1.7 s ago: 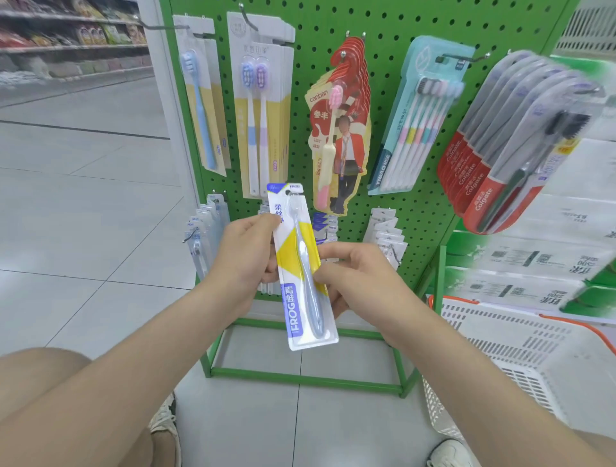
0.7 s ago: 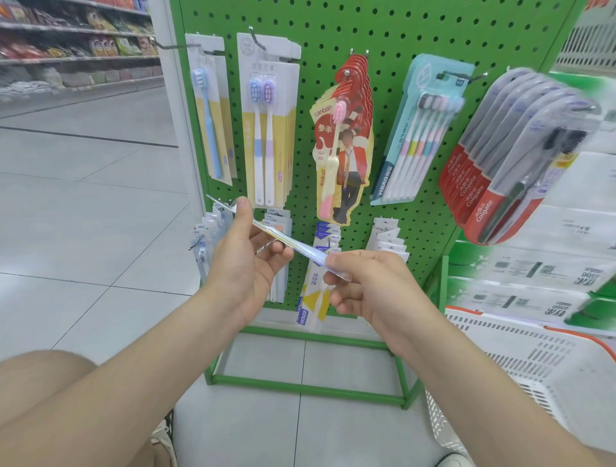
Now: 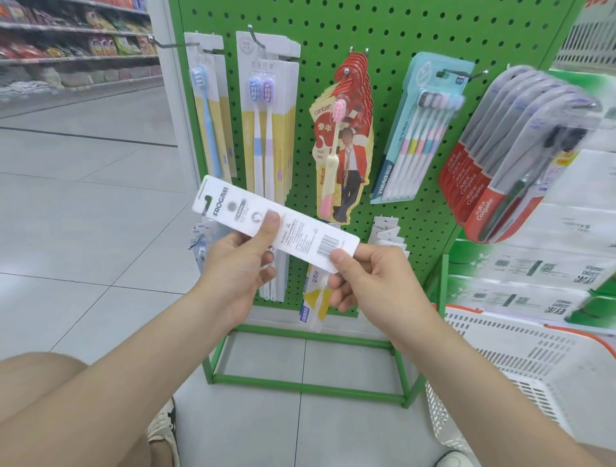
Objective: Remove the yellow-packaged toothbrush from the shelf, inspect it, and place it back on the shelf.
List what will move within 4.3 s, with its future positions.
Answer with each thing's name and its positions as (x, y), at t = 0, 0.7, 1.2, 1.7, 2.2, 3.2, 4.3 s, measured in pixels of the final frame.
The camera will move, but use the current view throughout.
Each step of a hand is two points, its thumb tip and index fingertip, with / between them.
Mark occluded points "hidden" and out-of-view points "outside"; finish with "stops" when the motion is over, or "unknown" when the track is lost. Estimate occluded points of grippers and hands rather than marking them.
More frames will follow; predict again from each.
yellow FROG pack with blue toothbrush: (277, 224) (270, 231) (261, 232) (258, 238) (317, 270) (328, 271) (309, 253)
left hand: (275, 214)/(278, 221) (270, 223)/(274, 225) (267, 226)/(262, 228) (266, 234)/(261, 235) (307, 247)/(313, 265) (317, 306)/(332, 281) (302, 235)/(298, 248)
right hand: (340, 254)/(327, 260) (341, 270)/(326, 248) (326, 270)/(316, 268) (328, 272)/(320, 263) (321, 275)/(326, 283) (337, 255)/(349, 226) (328, 283)/(326, 238)

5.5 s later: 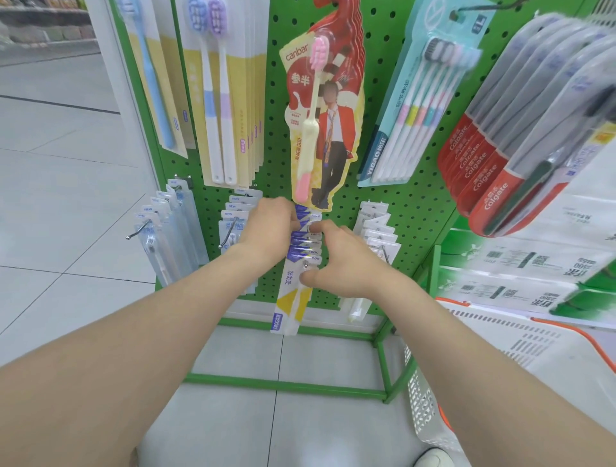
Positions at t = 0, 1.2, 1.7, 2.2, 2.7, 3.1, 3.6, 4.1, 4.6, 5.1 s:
yellow FROG pack with pale pink toothbrush: hidden (273, 299) (252, 301) (300, 315) (308, 296) (309, 298) (259, 235) (245, 226) (250, 221) (297, 255)
left hand: (288, 219)/(289, 228) (280, 236)/(277, 251) (272, 249)/(260, 286) (270, 275)/(288, 289) (301, 287)/(304, 257) (299, 271)/(293, 252) (222, 211)/(238, 211) (200, 208)/(220, 213) (237, 211)/(245, 210) (280, 239)/(293, 243)
right hand: (304, 274)/(310, 226) (320, 233)/(310, 238) (334, 230)/(311, 250) (323, 247)/(317, 247) (322, 244)/(314, 251) (308, 258)/(300, 262) (343, 273)/(310, 265) (347, 270)/(312, 249) (326, 259)/(316, 251) (306, 273)/(300, 278)

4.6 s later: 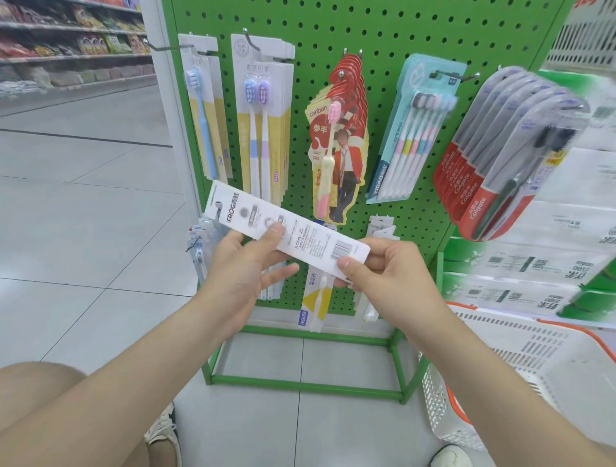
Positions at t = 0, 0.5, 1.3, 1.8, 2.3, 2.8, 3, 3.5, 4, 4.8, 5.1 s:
yellow FROG pack with pale pink toothbrush: (287, 233) (323, 257) (316, 281) (310, 316) (306, 323) (300, 254) (297, 272) (306, 270) hidden hidden hidden
left hand: (277, 226)/(281, 225) (310, 245)/(319, 248) (309, 252)/(327, 275) (326, 290)/(338, 304) (314, 262)/(326, 262) (290, 236)/(290, 243) (291, 239)/(297, 243) (308, 238)/(320, 241) (310, 227)/(310, 243) (311, 229)/(315, 233) (310, 230)/(310, 243)
right hand: (344, 260)/(336, 254) (330, 270)/(326, 274) (362, 228)/(356, 227) (345, 245)/(345, 256) (326, 269)/(325, 273) (328, 279)/(332, 232) (323, 273)/(325, 236) (323, 265)/(338, 242) (334, 241)/(327, 239) (332, 245)/(328, 232) (330, 246)/(330, 229)

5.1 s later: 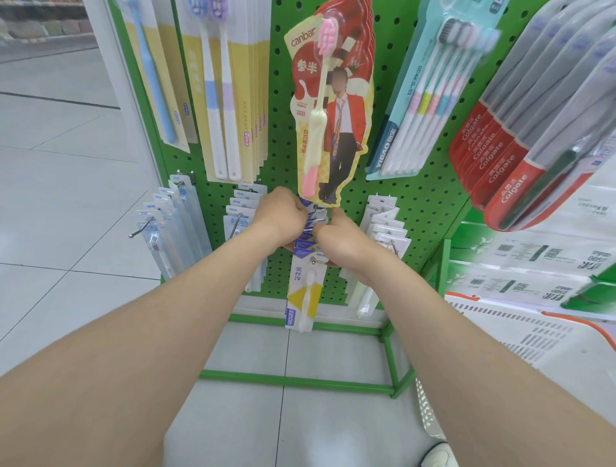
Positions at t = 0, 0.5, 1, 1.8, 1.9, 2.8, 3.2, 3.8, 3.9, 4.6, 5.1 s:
yellow FROG pack with green toothbrush: hidden (279, 275) (272, 276) (272, 310) (277, 306) (311, 247) (331, 236) (378, 235) (378, 223) (307, 223) (304, 298)
left hand: (295, 211)/(295, 228) (270, 222)/(277, 224) (244, 234)/(260, 221) (297, 260)/(302, 264) (302, 261)/(304, 263) (288, 257)/(302, 241) (279, 245)/(259, 230) (290, 269)/(298, 261) (312, 274)/(295, 289) (289, 245)/(287, 263) (292, 233)/(311, 272)
right hand: (320, 232)/(321, 210) (316, 237)/(320, 217) (338, 256)/(338, 272) (355, 253)/(326, 275) (360, 260)/(329, 280) (387, 232)/(370, 238) (400, 223)/(379, 235) (358, 252)/(362, 235) (353, 256)/(356, 235) (331, 319)/(306, 277) (320, 280)/(316, 278)

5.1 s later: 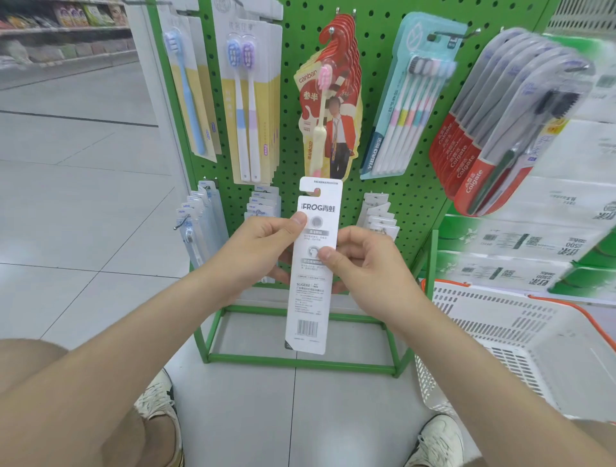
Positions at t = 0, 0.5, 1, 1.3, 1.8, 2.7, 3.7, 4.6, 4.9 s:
yellow FROG pack with green toothbrush: (313, 266) (307, 286) (299, 292) (280, 291) (309, 255) (309, 258) (279, 242) (285, 242) (293, 241)
left hand: (303, 217)/(317, 248) (308, 231)/(305, 246) (310, 238)/(308, 249) (306, 231)/(313, 247) (318, 254)/(312, 270) (300, 232)/(312, 236) (285, 207)/(284, 219) (283, 204)/(290, 208) (298, 200)/(302, 206)
right hand: (325, 252)/(321, 251) (330, 242)/(320, 262) (348, 222)/(327, 258) (350, 228)/(328, 255) (353, 215)/(337, 244) (334, 246)/(325, 247) (330, 217)/(330, 206) (322, 218)/(312, 212) (327, 215)/(321, 214)

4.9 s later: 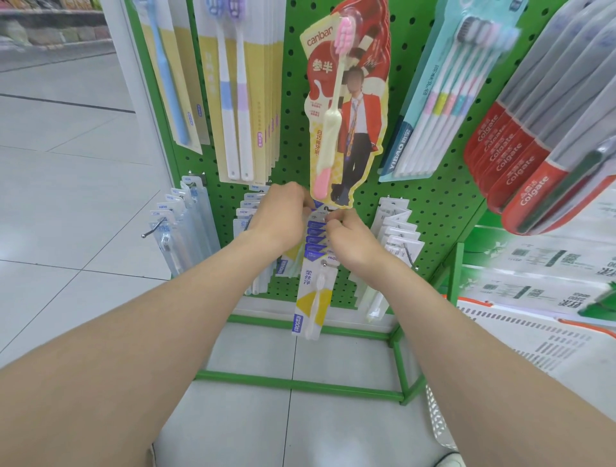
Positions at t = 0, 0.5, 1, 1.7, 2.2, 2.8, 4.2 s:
yellow FROG pack with purple toothbrush: hidden hidden hidden (289, 274) (266, 299) (306, 323) (305, 274)
left hand: (300, 204)/(305, 210) (301, 210)/(309, 213) (315, 206)/(316, 219) (292, 213)/(298, 219) (271, 238)/(268, 248) (300, 216)/(309, 234) (320, 247)/(306, 286)
right hand: (335, 223)/(327, 222) (343, 213)/(341, 202) (332, 211)/(324, 207) (332, 227)/(327, 210) (342, 263)/(358, 278) (335, 242)/(329, 256) (377, 209)/(355, 217)

